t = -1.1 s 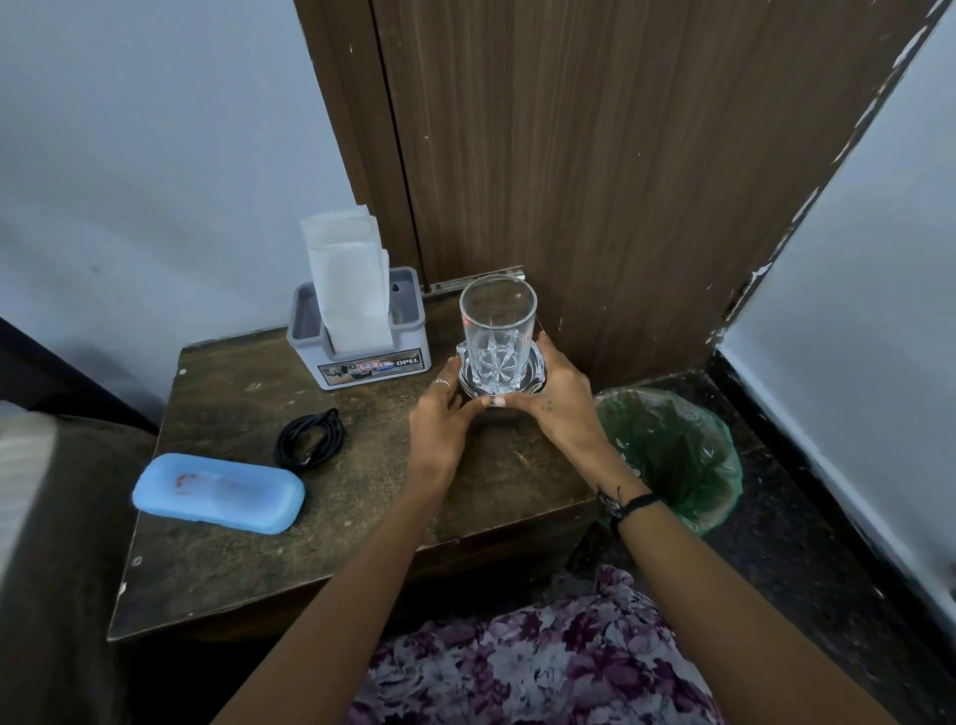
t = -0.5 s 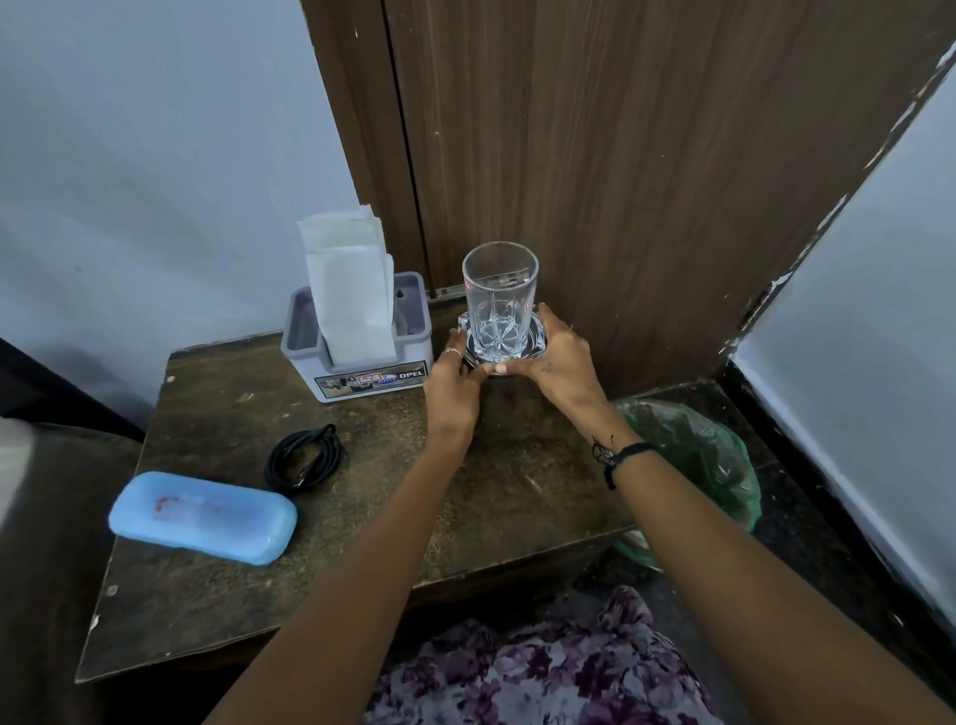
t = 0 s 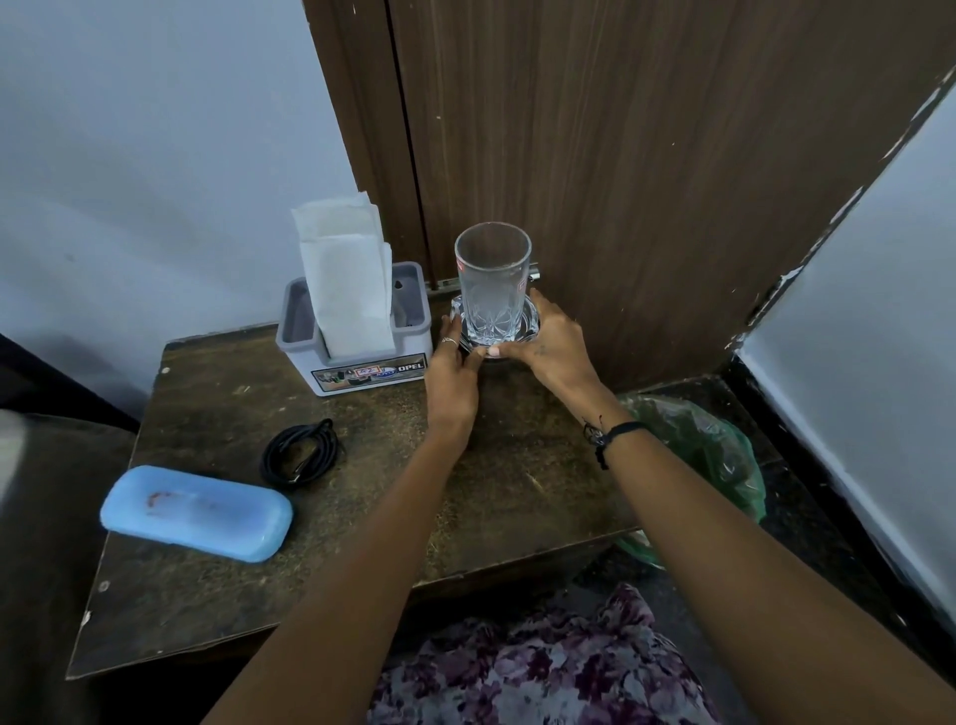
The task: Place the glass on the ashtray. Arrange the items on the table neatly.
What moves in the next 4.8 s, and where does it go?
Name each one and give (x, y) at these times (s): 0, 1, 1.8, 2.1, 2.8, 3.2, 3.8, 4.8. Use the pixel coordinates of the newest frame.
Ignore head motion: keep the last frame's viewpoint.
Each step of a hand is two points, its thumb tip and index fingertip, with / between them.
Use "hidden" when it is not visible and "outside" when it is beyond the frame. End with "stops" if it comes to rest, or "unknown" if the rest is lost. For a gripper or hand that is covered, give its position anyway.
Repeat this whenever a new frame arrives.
gray tissue holder with tissues: (356, 327) (356, 327) (371, 321) (378, 320) stops
coiled black cable: (300, 453) (300, 453) (300, 453) (300, 453) (286, 456) (277, 387) stops
left hand: (482, 346)/(457, 310) (379, 439)/(391, 421) (318, 354)/(301, 323) (317, 359)/(302, 329) (267, 435)/(222, 467) (246, 371)/(250, 368) (261, 365)/(262, 356) (109, 527)/(82, 509)
right hand: (483, 350)/(511, 299) (403, 429)/(398, 416) (412, 348)/(422, 320) (417, 351)/(431, 310) (312, 442)/(323, 452) (294, 407)/(309, 395) (306, 391)/(305, 398) (222, 558)/(275, 457)

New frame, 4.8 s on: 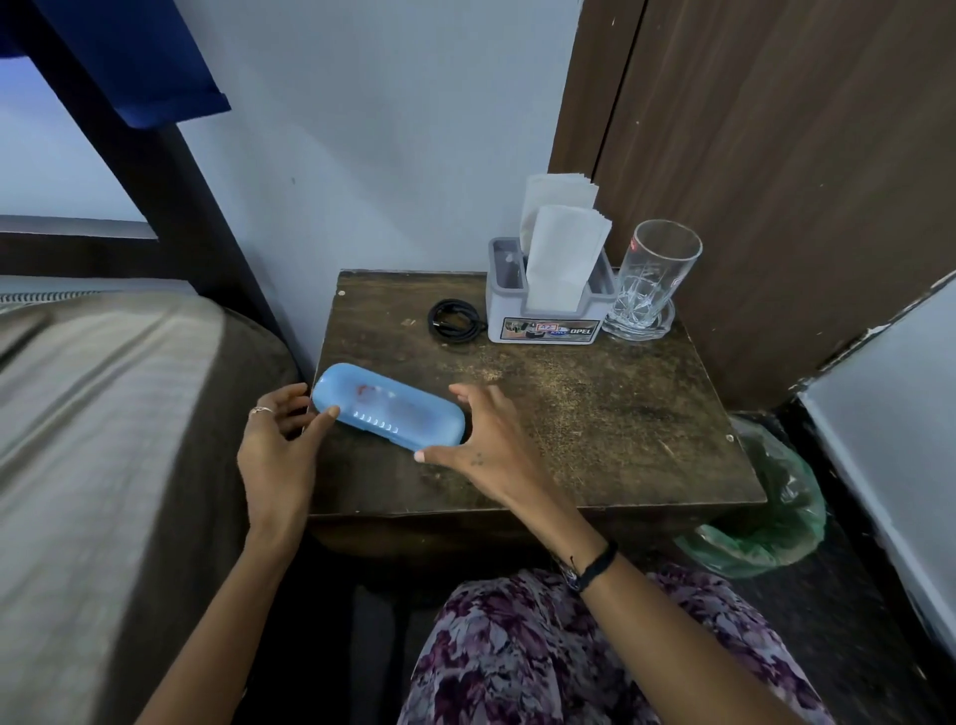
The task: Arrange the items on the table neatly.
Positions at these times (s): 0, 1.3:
light blue glasses case: (388, 407) (378, 308)
left hand: (334, 403)/(308, 386) (382, 323)/(355, 299)
right hand: (415, 450)/(453, 381) (356, 347)/(399, 342)

